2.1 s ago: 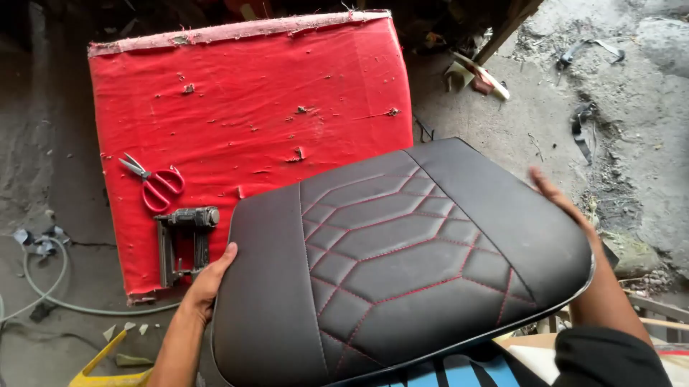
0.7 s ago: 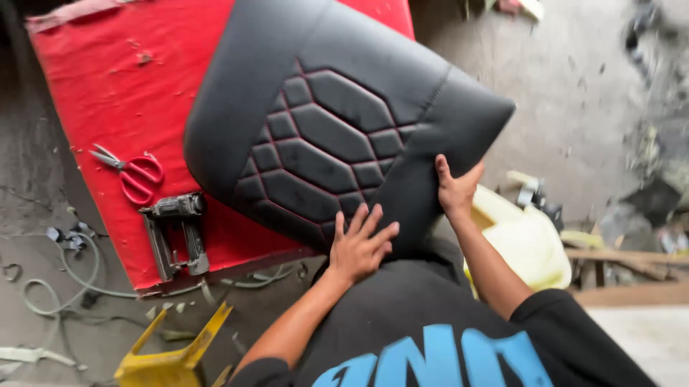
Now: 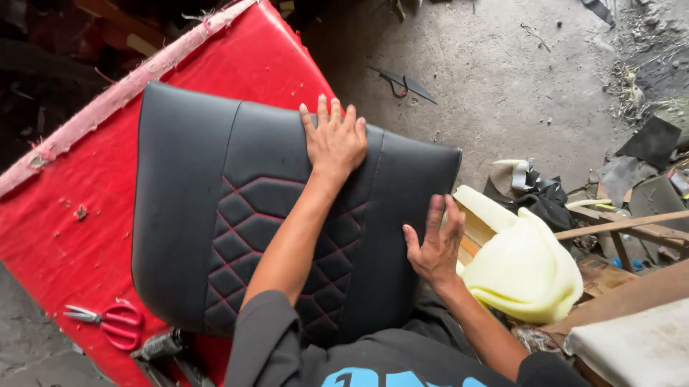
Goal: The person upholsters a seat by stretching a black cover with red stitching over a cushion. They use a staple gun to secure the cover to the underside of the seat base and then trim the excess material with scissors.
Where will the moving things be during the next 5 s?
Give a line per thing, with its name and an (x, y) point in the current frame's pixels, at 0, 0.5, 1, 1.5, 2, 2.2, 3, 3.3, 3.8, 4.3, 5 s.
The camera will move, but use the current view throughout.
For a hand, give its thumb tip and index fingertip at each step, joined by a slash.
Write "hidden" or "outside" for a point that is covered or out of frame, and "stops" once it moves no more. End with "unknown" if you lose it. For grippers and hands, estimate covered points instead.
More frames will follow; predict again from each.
black seat cushion with red stitching: (289, 215) (271, 193) (266, 195) (292, 229) (284, 247) (284, 229) (283, 205) (296, 197) (318, 199) (276, 203) (290, 194)
left hand: (364, 119)/(353, 108) (368, 115)/(348, 125) (364, 107)/(350, 118) (307, 301)/(286, 284) (394, 237)/(391, 210) (416, 243)/(405, 209) (393, 181)/(391, 153) (396, 181)/(392, 151) (435, 208)/(445, 179) (397, 239)/(412, 215) (399, 234)/(414, 210)
right hand: (405, 226)/(435, 195) (357, 170)/(372, 123) (358, 155)/(380, 133) (363, 157)/(394, 144) (358, 165)/(386, 151) (359, 163)/(387, 152) (366, 128)/(364, 159) (389, 135)/(383, 159) (441, 171)/(426, 195) (407, 211)/(402, 221) (406, 205)/(404, 213)

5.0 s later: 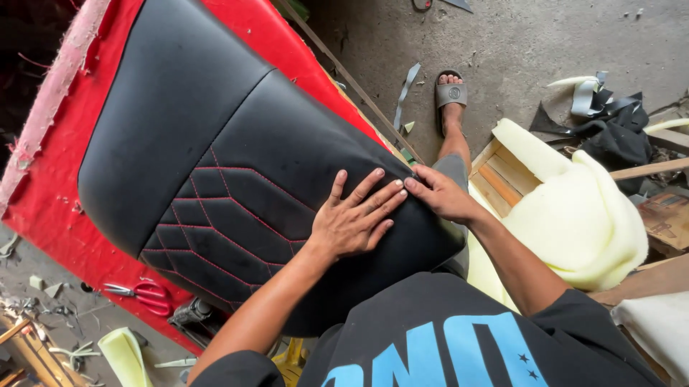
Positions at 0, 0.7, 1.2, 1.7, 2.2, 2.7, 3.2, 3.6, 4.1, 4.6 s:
black seat cushion with red stitching: (258, 183) (316, 156) (326, 137) (324, 138) (339, 147) (335, 140) (318, 158) (315, 169) (313, 186) (298, 161)
left hand: (390, 220)/(406, 191) (450, 233)/(475, 210) (451, 226)/(473, 201) (456, 219)/(477, 195) (465, 215)/(461, 179) (473, 211)/(458, 184) (373, 180)/(360, 155) (225, 300)/(206, 299) (236, 270)/(246, 263) (225, 253)/(248, 256)
right hand: (404, 177)/(405, 185) (453, 193)/(449, 196) (457, 180)/(459, 191) (439, 179)/(438, 187) (448, 168)/(447, 193) (438, 187)/(431, 193) (454, 174)/(445, 186) (456, 185)/(441, 192) (435, 200)/(424, 205) (392, 215)/(389, 218)

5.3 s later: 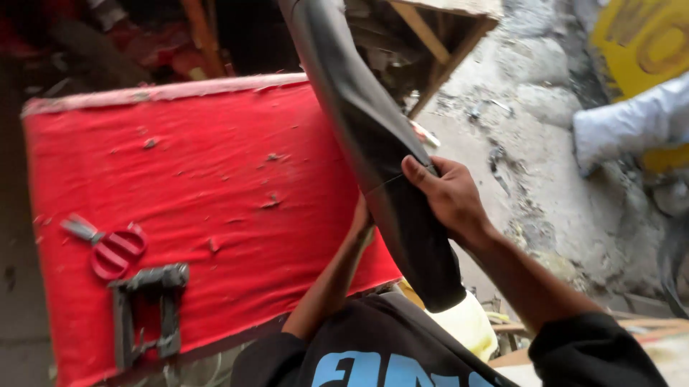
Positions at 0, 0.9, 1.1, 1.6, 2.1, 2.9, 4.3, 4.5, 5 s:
black seat cushion with red stitching: (377, 145) (317, 192) (322, 198) (321, 201) (321, 204) (318, 186) (295, 234) (303, 248) (336, 231)
metal pneumatic staple gun: (149, 310) (149, 310) (144, 301) (247, 320) (261, 307) (189, 311) hidden hidden (196, 301)
left hand: (359, 175)/(364, 182) (197, 304)/(153, 299) (173, 320)/(135, 304) (241, 349)/(235, 342) (257, 331)/(250, 328) (227, 316)/(191, 306) (53, 286)/(96, 270) (111, 288)/(136, 281) (213, 238)/(198, 259)
right hand: (401, 160)/(408, 183) (279, 278)/(298, 275) (277, 276)/(296, 274) (277, 271)/(295, 273) (276, 269)/(293, 271) (410, 233)/(422, 237) (455, 282)/(452, 211) (452, 255)/(440, 223) (435, 234)/(435, 241)

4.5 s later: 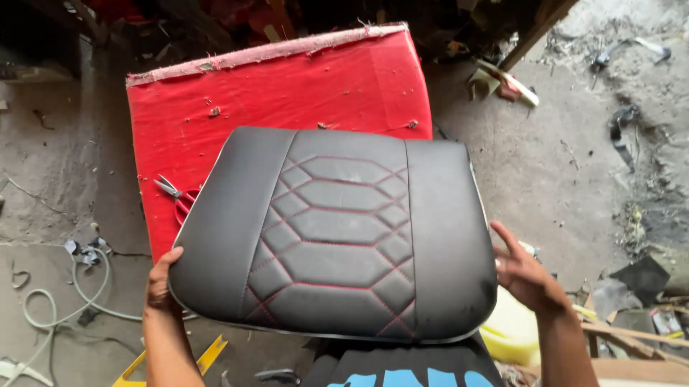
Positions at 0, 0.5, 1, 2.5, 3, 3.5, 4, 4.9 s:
black seat cushion with red stitching: (336, 231) (378, 212) (391, 164) (398, 128) (388, 122) (383, 126) (385, 133) (392, 143)
left hand: (181, 247)/(201, 241) (261, 210)/(252, 224) (326, 130)/(306, 112) (354, 227)/(357, 249) (284, 149)/(272, 156) (280, 195)/(263, 199) (279, 200)/(262, 208) (400, 231)/(397, 249)
right hand: (496, 261)/(493, 220) (492, 226)/(493, 232) (460, 251)/(464, 264) (493, 74)/(499, 66) (500, 188)/(508, 196) (493, 188)/(488, 200) (496, 168)/(498, 171) (449, 69)/(466, 56)

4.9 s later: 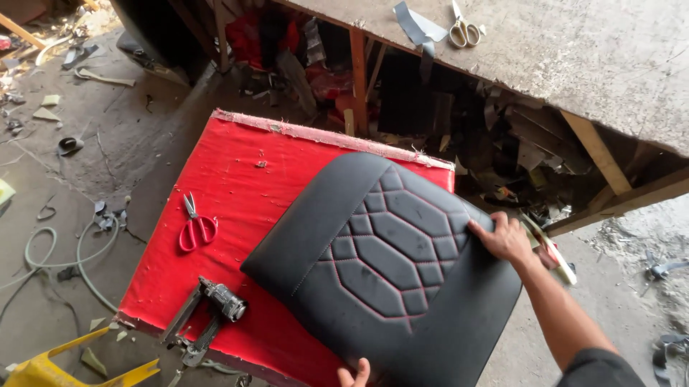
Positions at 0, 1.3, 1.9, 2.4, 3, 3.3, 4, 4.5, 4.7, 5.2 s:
black seat cushion with red stitching: (393, 263) (386, 275) (430, 298) (437, 293) (377, 286) (380, 285) (389, 275) (406, 270) (404, 263) (410, 257)
left hand: (363, 356)/(353, 373) (272, 325)/(258, 352) (287, 212)/(255, 186) (436, 166)/(416, 130) (433, 272)/(451, 250) (441, 298)/(459, 284) (464, 273)/(477, 268) (475, 266)/(462, 255) (477, 261)/(459, 252) (479, 261)/(466, 254)
right hand: (471, 223)/(493, 217) (460, 185)/(462, 206) outside/(594, 372) outside outside (436, 338)/(449, 339) (451, 322)/(450, 326) (461, 266)/(433, 275) (452, 270)/(431, 272) (451, 263)/(448, 274)

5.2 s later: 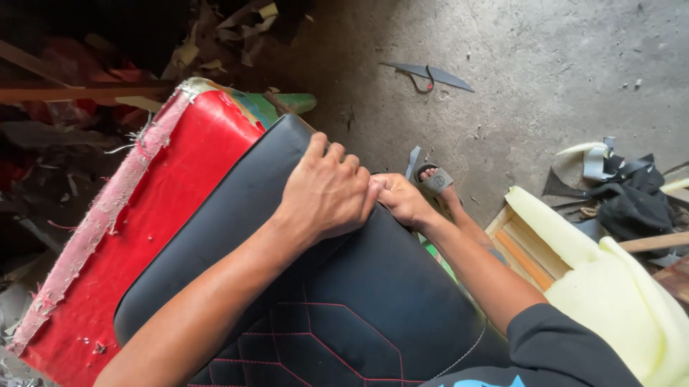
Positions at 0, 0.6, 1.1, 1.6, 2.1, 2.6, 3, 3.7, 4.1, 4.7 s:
black seat cushion with red stitching: (307, 285) (304, 291) (346, 305) outside outside outside outside outside (291, 364) (323, 350)
left hand: (374, 192)/(355, 188) (380, 170)/(361, 182) (179, 302)/(141, 310) outside outside outside outside outside outside outside
right hand: (365, 184)/(375, 201) (362, 191)/(365, 209) (372, 181)/(364, 205) outside outside outside outside outside outside outside

